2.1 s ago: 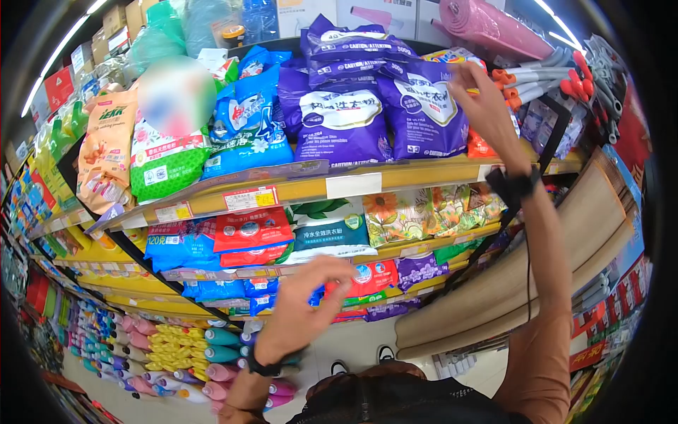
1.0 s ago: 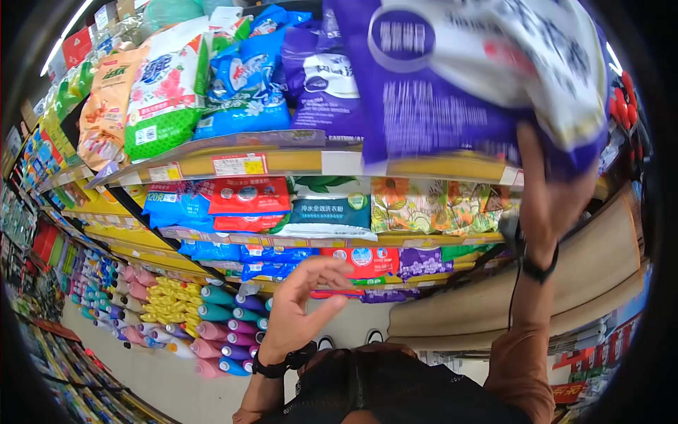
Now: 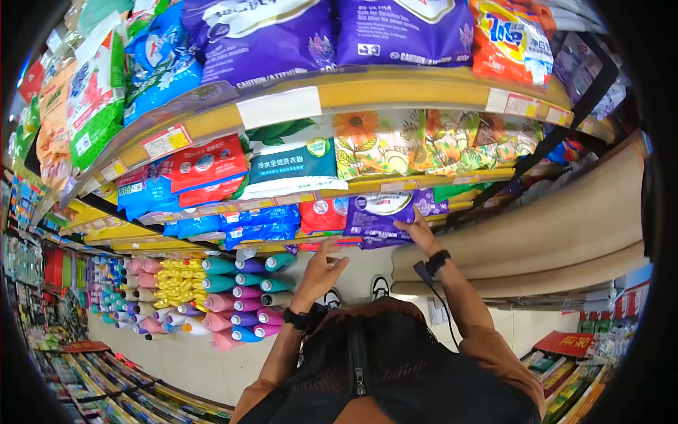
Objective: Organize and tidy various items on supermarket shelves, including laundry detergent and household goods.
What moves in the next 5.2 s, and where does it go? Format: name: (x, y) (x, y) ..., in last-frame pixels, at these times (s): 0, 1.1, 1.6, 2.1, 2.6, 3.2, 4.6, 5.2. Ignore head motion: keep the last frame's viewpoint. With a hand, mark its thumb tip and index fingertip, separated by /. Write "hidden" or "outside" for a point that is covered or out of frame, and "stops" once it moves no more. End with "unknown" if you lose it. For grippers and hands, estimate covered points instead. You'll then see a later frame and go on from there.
purple laundry powder bag: hidden outside outside outside (356, 259) (339, 214) stops
left hand: (348, 256)/(338, 239) outside outside outside (326, 286)/(322, 255) (320, 233)/(314, 216) (110, 94)/(88, 82) (337, 262)/(340, 252)
right hand: (393, 221)/(399, 199) (400, 265)/(405, 248) (403, 269)/(406, 255) (384, 270)/(383, 253) (385, 285)/(375, 281) (354, 204)/(355, 193) (508, 110)/(508, 83) outside

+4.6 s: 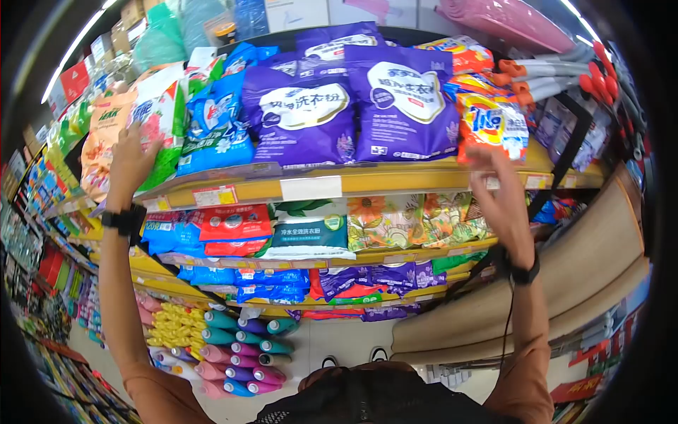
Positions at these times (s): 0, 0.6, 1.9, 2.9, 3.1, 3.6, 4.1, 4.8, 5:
orange Tide detergent bag: (458, 53) (458, 53) (419, 33) (357, 319) (349, 336) (369, 324) (405, 304) (418, 267) (420, 258)
left hand: (159, 138)/(139, 120) (340, 308)/(342, 300) (339, 339)/(338, 328) (335, 331)/(333, 306) (327, 331)/(327, 312) (358, 310)/(356, 301) (397, 305)/(388, 289) (355, 322)/(351, 319) (348, 321)/(344, 318)
right hand: (473, 178)/(472, 157) (440, 71)/(454, 84) (429, 6)/(427, 10) (385, 324)/(400, 322) (380, 342)/(393, 324) (381, 327)/(381, 318) (413, 308)/(412, 299) (431, 244)/(436, 237) (428, 246)/(435, 237)

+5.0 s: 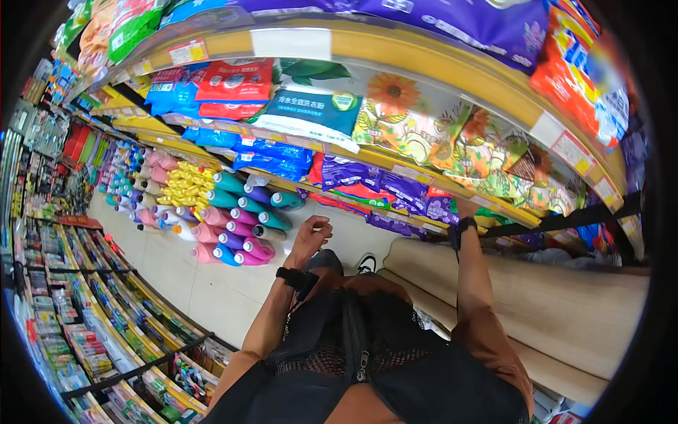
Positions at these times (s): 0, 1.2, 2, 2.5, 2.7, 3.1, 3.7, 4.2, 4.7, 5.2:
purple laundry powder bag: (350, 174) (341, 174) (348, 229) (412, 189) (430, 110) outside outside hidden hidden hidden
orange Tide detergent bag: (442, 194) (434, 205) (434, 205) (434, 205) (434, 205) (434, 205) hidden hidden hidden (440, 210)
left hand: (330, 224)/(329, 219) (325, 176)/(331, 172) (323, 229)/(341, 221) (368, 177)/(379, 158) (379, 96)/(384, 85) (401, 50)/outside outside outside (353, 195)/(364, 175) (360, 210)/(364, 208)
right hand: (455, 186)/(467, 181) (371, 207)/(378, 200) (354, 256)/(361, 247) (382, 254)/(413, 215) (401, 217)/(424, 184) (512, 100)/(528, 67) (418, 248)/(413, 213) (435, 192)/(447, 185) (457, 183)/(469, 181) (459, 201)/(462, 195)

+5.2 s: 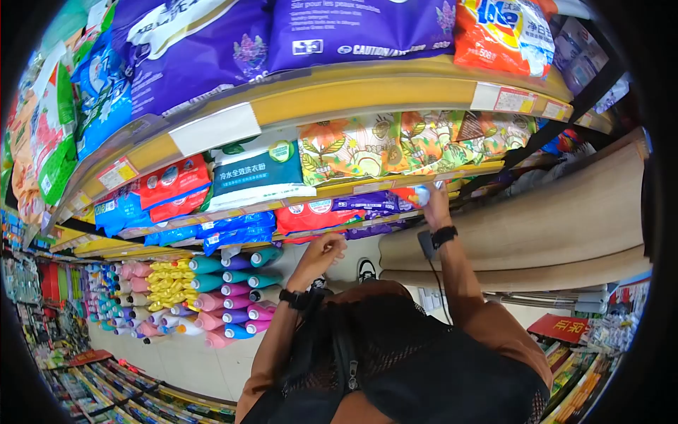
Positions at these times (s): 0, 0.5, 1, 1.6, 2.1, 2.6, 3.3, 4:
purple laundry powder bag: (366, 204) (366, 204) (366, 204) (366, 204) (366, 204) (366, 204) (366, 204) (383, 202)
orange Tide detergent bag: (411, 195) (447, 233) (571, 109) outside outside outside hidden hidden
left hand: (344, 242)/(346, 237) (438, 242)/(438, 222) (580, 138)/(566, 107) outside unknown
right hand: (425, 178)/(424, 172) (463, 244)/(472, 225) (573, 152)/(581, 131) (556, 159)/(560, 126) (497, 201)/(497, 181) (473, 223)/(472, 208) (406, 186)/(414, 165) (400, 183)/(408, 172)

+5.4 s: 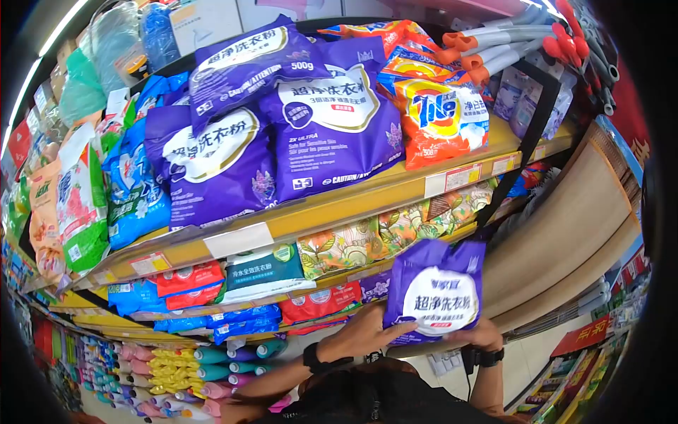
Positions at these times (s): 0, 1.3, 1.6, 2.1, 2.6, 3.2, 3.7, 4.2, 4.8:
purple laundry powder bag: (436, 295) (262, 72) hidden hidden hidden hidden hidden hidden hidden
left hand: (411, 326)/(410, 309) (267, 49)/(245, 42) (313, 256)/(304, 252) (268, 274)/(266, 256) (181, 268)/(161, 253) (179, 246)/(177, 230) (259, 300)/(257, 295) (415, 414)/(410, 413) (453, 399)/(448, 396)
right hand: (444, 340)/(441, 315) (396, 322)/(387, 308) (385, 338)/(376, 327) (351, 368)/(347, 356) (333, 381)/(330, 368) (323, 380)/(323, 367) (380, 399)/(383, 389) outside outside

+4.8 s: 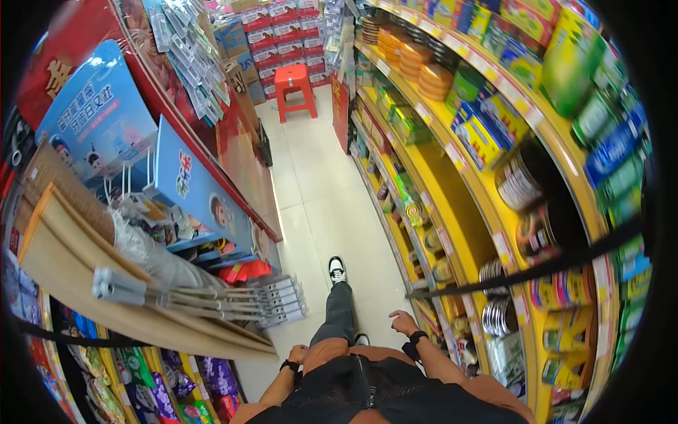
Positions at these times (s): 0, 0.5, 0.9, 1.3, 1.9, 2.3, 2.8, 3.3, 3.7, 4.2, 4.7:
round gold and brown tin: hidden hidden hidden hidden hidden hidden (355, 9) (363, 21) (356, 11) (372, 8) (400, 27)
left hand: (311, 342)/(308, 343) (296, 212)/(295, 216) (286, 212)/(283, 215) (279, 167)/(277, 172) (321, 40)/(321, 44) (337, 21)/(342, 20) (344, 17)/(347, 11) (366, 26)/(363, 17) (351, 19)/(358, 8) (366, 21)/(378, 3) (375, 19)/outside
right hand: (395, 317)/(389, 311) (393, 225)/(390, 225) (363, 174)/(361, 177) (347, 125)/(343, 127) (327, 51)/(329, 50) (353, 11)/(366, 9) (351, 12)/(369, 7) (376, 23)/(394, 17) (370, 17)/(385, 10) (357, 19)/(389, 9) (395, 33)/(416, 29)

